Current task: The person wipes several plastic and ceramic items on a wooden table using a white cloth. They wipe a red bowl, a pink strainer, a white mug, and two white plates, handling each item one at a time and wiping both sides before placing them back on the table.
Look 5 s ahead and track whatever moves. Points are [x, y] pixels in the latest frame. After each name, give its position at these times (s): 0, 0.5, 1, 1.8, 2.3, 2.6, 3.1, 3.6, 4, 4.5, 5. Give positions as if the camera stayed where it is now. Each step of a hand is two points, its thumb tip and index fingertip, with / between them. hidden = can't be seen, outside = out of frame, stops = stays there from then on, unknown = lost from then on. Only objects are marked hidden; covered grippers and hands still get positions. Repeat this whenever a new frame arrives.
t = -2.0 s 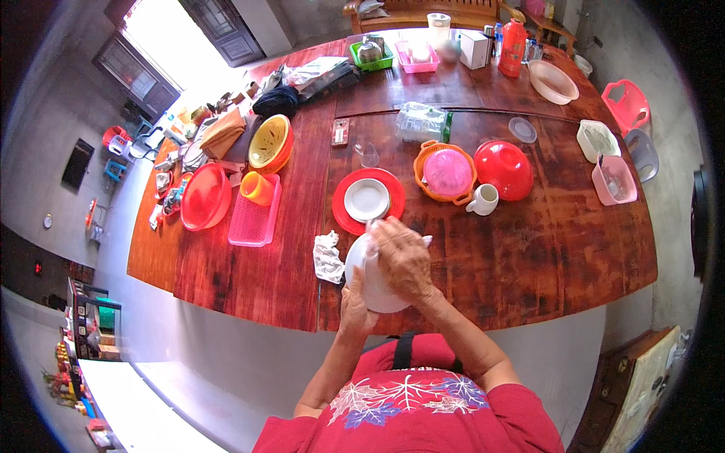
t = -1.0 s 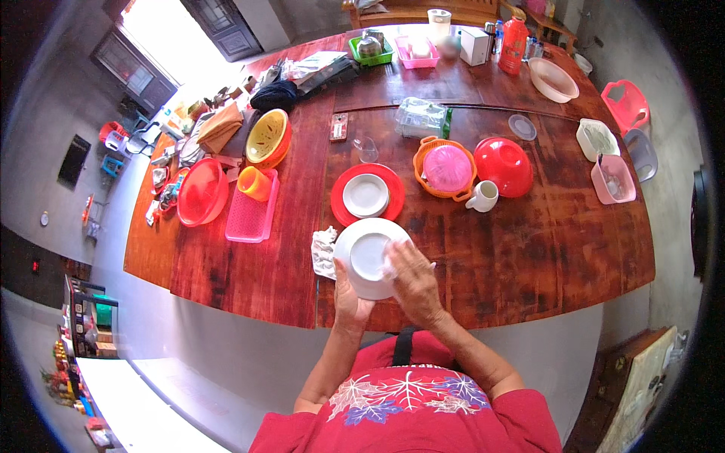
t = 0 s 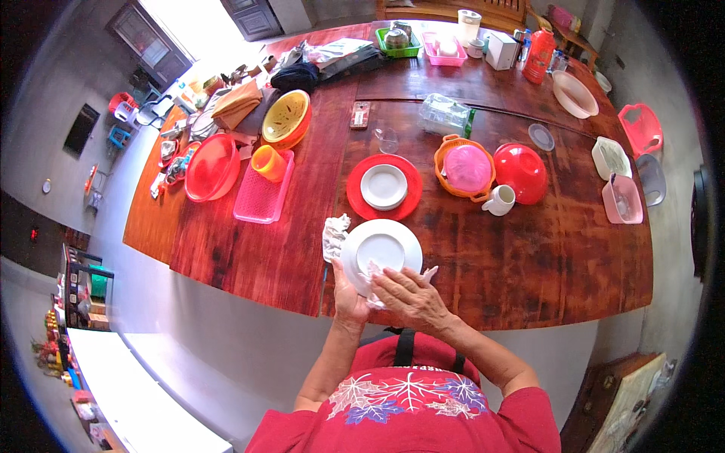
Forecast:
small white ceramic plate: [382, 256] [391, 273] [387, 261] [410, 259] [440, 231] [439, 232] [431, 232] [437, 220] stops
pinkish-white wiping cloth: [378, 281] [359, 249] [375, 277] [437, 274] [435, 270] [436, 270] [464, 271] [470, 283] [464, 280] [455, 270] [457, 273]
left hand: [330, 259]/[363, 244] [348, 261]/[375, 249] [344, 266]/[376, 256] [380, 267]/[396, 263] [392, 247]/[400, 253] [406, 264]/[403, 256] [418, 253]/[408, 242] [428, 237]/[421, 232] [425, 241]/[421, 241] [386, 225]/[375, 230] [371, 210]/[358, 215]
right hand: [387, 305]/[377, 285] [368, 252]/[363, 237] [379, 289]/[376, 268] [435, 267]/[427, 268] [439, 270]/[437, 263] [445, 273]/[440, 262] [470, 275]/[464, 271] [474, 286]/[470, 280] [467, 284]/[464, 279] [459, 273]/[455, 268] [459, 277]/[456, 271]

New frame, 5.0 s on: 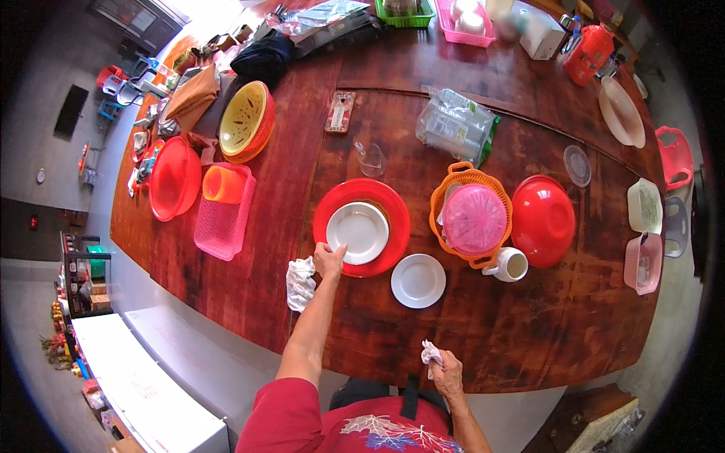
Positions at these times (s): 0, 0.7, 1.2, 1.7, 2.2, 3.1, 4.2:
white ceramic plate: [357, 232] [362, 259] [408, 355] [398, 388] [345, 389] [295, 393] [299, 399]
pinkish-white wiping cloth: [431, 354] [437, 350] [411, 314] [354, 339] [335, 340] [301, 386] [292, 345]
left hand: [346, 246]/[329, 252] [345, 266]/[339, 259] [378, 330]/[391, 311] [342, 350]/[368, 330] [301, 354]/[327, 334] [257, 356]/[289, 342] [262, 358]/[291, 337]
right hand: [432, 360]/[430, 352] [437, 350]/[433, 343] [415, 331]/[415, 314] [363, 358]/[361, 342] [340, 357]/[337, 341] [316, 396]/[307, 384] [304, 359]/[301, 343]

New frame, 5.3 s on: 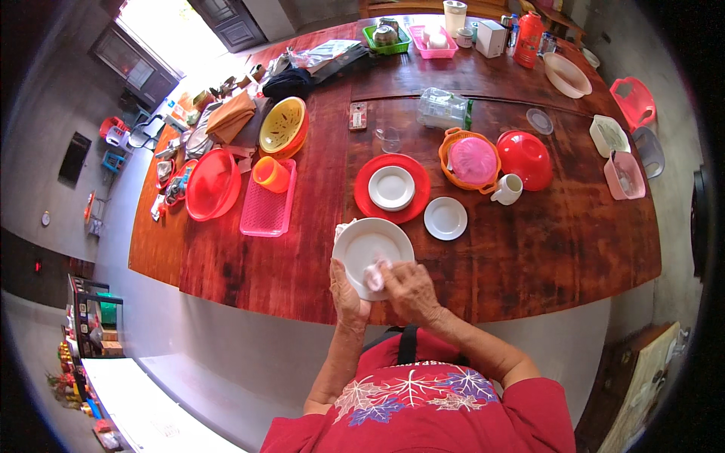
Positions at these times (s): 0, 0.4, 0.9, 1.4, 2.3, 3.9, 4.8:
white ceramic plate: [373, 258] [386, 270] [383, 267] [385, 283] [385, 272] [379, 264] [370, 256]
pinkish-white wiping cloth: [376, 274] [366, 226] [417, 250] [378, 234] [399, 225] [403, 238] [387, 250]
left hand: [333, 261]/[350, 246] [362, 262]/[360, 247] [366, 267]/[374, 258] [377, 275]/[396, 265] [383, 287]/[377, 270] [329, 266]/[361, 248] [319, 256]/[354, 238]
right hand: [388, 286]/[384, 261] [383, 238]/[379, 218] [418, 256]/[410, 242] [390, 217]/[389, 231] [401, 221]/[401, 215] [405, 245]/[408, 223] [396, 266]/[390, 245]

